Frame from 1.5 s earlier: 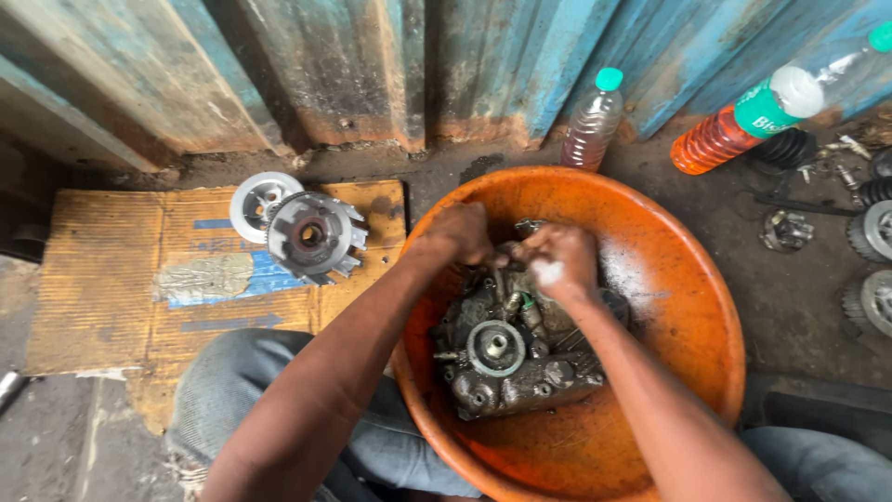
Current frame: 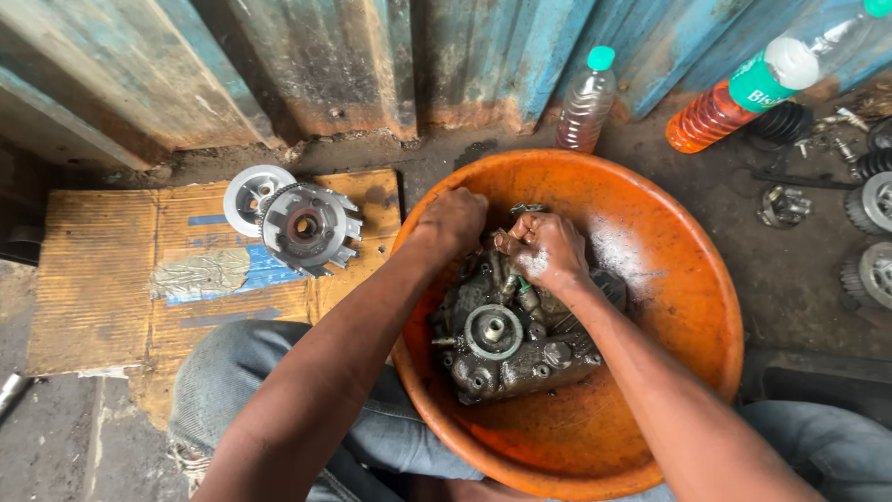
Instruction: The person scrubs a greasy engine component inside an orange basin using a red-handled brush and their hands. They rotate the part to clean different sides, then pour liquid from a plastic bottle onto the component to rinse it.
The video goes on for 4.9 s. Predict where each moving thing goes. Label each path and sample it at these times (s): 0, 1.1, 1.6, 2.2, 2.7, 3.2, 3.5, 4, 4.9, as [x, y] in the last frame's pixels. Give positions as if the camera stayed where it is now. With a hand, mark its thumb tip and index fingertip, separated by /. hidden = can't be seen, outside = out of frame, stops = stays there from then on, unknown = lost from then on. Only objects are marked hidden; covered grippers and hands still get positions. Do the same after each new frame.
greasy metal engine casing: [521, 321] [530, 315] [533, 307] [533, 307] [533, 306] [528, 313] [526, 310] [523, 311] [529, 307]
small flat red scraper: [507, 241] [518, 224] [549, 208] [562, 214] [561, 234] [507, 216] [517, 211] [527, 203] [517, 224]
left hand: [470, 224]/[471, 216] [508, 228]/[475, 211] [499, 246]/[494, 236] [498, 238]/[502, 228] [501, 237]/[502, 229] [495, 243]/[497, 232] [501, 234]/[503, 228] [504, 222]/[515, 203] [476, 229]/[500, 224]
right hand: [502, 242]/[519, 246] [547, 204]/[544, 209] [573, 203]/[576, 193] [591, 214]/[594, 208] [576, 228]/[577, 216] [524, 233]/[513, 199] [528, 234]/[524, 220] [538, 197]/[528, 193] [514, 244]/[520, 231]

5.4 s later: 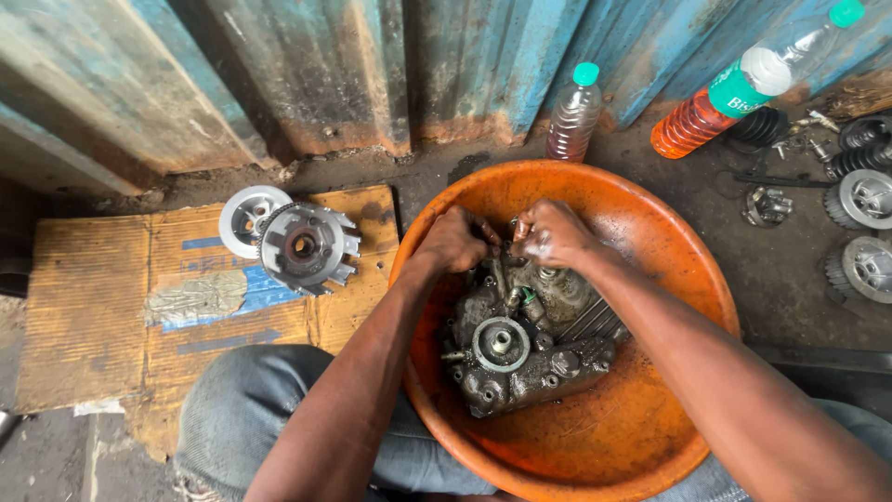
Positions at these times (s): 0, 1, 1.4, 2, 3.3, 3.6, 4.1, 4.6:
small flat red scraper: [517, 234] [507, 245] [503, 252] hidden hidden hidden hidden [512, 250]
left hand: [485, 252]/[496, 245] [478, 253]/[494, 243] [477, 244]/[485, 235] [476, 246]/[471, 239] [478, 245]/[469, 224] [483, 243]/[480, 233] [479, 249]/[475, 229] [485, 247]/[482, 230]
right hand: [520, 245]/[525, 238] [527, 247]/[529, 248] [529, 251]/[512, 220] [527, 254]/[501, 227] [520, 253]/[509, 239] [536, 251]/[526, 229] [530, 251]/[529, 242] [529, 245]/[513, 233]

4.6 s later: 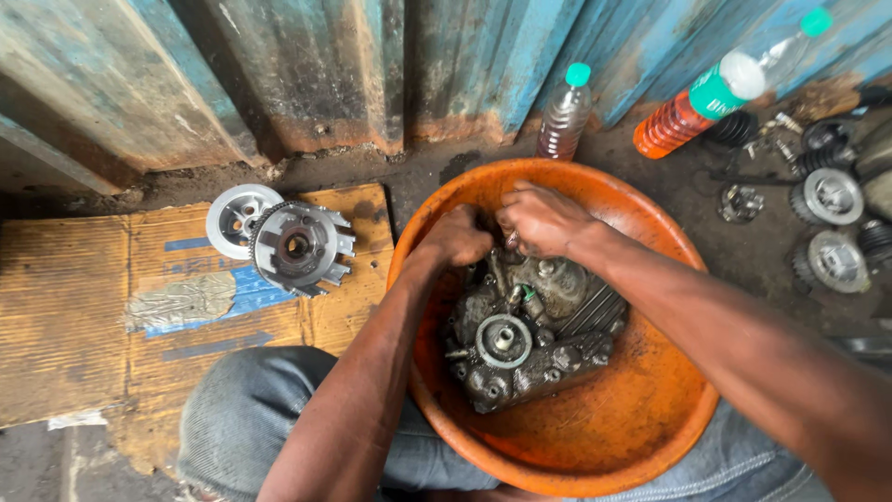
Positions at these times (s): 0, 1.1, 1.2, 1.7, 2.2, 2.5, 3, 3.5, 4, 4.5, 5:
left hand: [483, 240]/[479, 223] [480, 279]/[521, 254] [477, 265]/[496, 246] [486, 270]/[481, 250] [486, 270]/[481, 253] [486, 268]/[481, 241] [488, 265]/[481, 245] [491, 265]/[484, 247] [487, 266]/[484, 240] [494, 266]/[490, 240] [492, 267]/[485, 249]
right hand: [527, 237]/[511, 226] [543, 235]/[542, 237] [520, 244]/[539, 251] [524, 233]/[528, 228] [528, 233]/[526, 240] [556, 231]/[548, 241] [546, 262]/[558, 264] [541, 258]/[530, 244] [534, 255]/[526, 255] [543, 246]/[534, 256] [535, 241]/[535, 251]

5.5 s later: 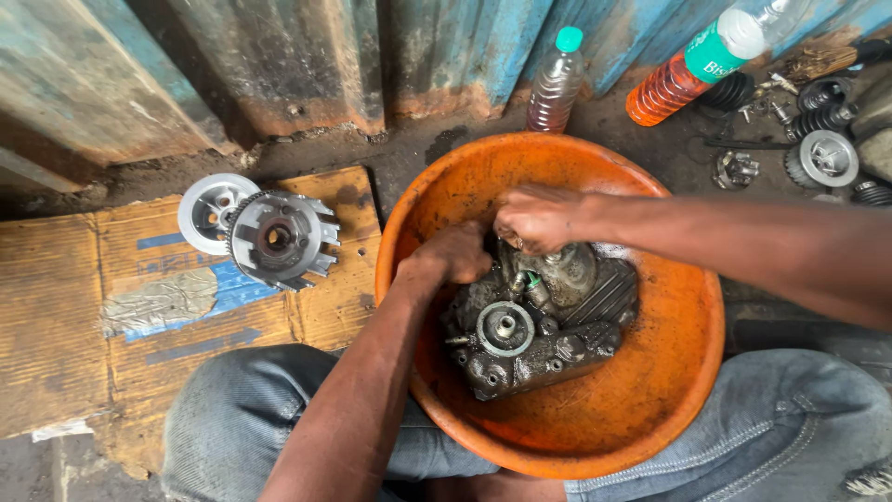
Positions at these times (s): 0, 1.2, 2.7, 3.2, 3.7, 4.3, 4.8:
left hand: [481, 261]/[471, 242] [493, 276]/[525, 244] [470, 263]/[468, 240] [470, 259]/[466, 238] [463, 266]/[466, 248] [470, 260]/[463, 240] [472, 256]/[473, 227]
right hand: [536, 237]/[529, 231] [556, 229]/[558, 214] [517, 213]/[522, 237] [516, 222]/[517, 241] [514, 214]/[515, 232] [512, 218]/[520, 237] [507, 221]/[520, 241]

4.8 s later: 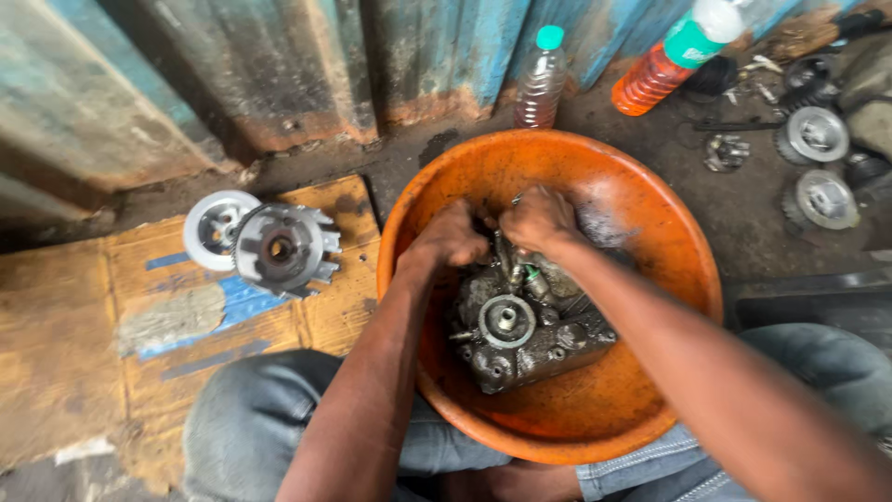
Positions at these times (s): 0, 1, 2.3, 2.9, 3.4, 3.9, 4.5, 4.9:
left hand: [477, 249]/[476, 221] [477, 250]/[484, 223] [465, 255]/[457, 236] [470, 253]/[460, 231] [470, 254]/[459, 229] [467, 255]/[461, 246] [467, 251]/[459, 237] [468, 249]/[459, 236]
right hand: [509, 213]/[523, 233] [507, 237]/[513, 252] [522, 220]/[518, 226] [528, 230]/[516, 234] [525, 224]/[509, 231] [535, 222]/[512, 231] [534, 230]/[537, 231] [526, 237]/[528, 234]

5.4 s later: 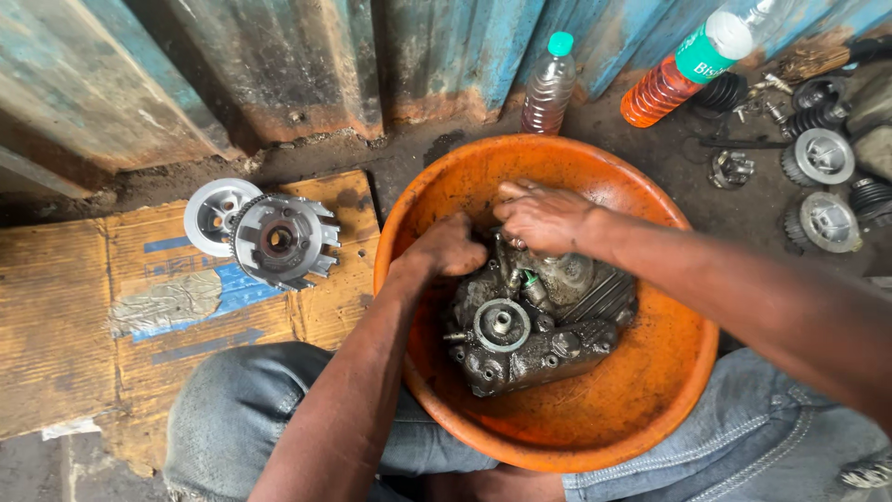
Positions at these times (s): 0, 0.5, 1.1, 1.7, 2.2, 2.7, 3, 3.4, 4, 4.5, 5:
greasy metal engine casing: [534, 307] [535, 306] [536, 307] [550, 303] [561, 302] [547, 270] [551, 238] [509, 233] [498, 248] [520, 282] [506, 249]
small flat red scraper: hidden hidden hidden [608, 202] [636, 225] [659, 286] [676, 333] [637, 288] [681, 346] stops
cleaning brush with metal ferrule: hidden hidden hidden hidden hidden hidden [748, 300] [748, 300] [743, 390] [795, 335] [717, 314]
left hand: [470, 257]/[462, 247] [472, 258]/[465, 244] [476, 254]/[464, 242] [530, 261]/[529, 226] [562, 296]/[486, 221] [550, 292]/[464, 178] [561, 262]/[525, 90] [522, 249]/[480, 82] [521, 236]/[448, 146] [510, 276]/[465, 202] [509, 250]/[449, 148]
right hand: [537, 232]/[532, 241] [537, 229]/[530, 240] [539, 236]/[545, 242] [566, 193]/[571, 182] [583, 219]/[579, 217] [595, 224]/[596, 231] [578, 298]/[585, 267] [563, 269]/[559, 255] [580, 316]/[560, 313] [629, 288]/[620, 271] [591, 308]/[570, 283]

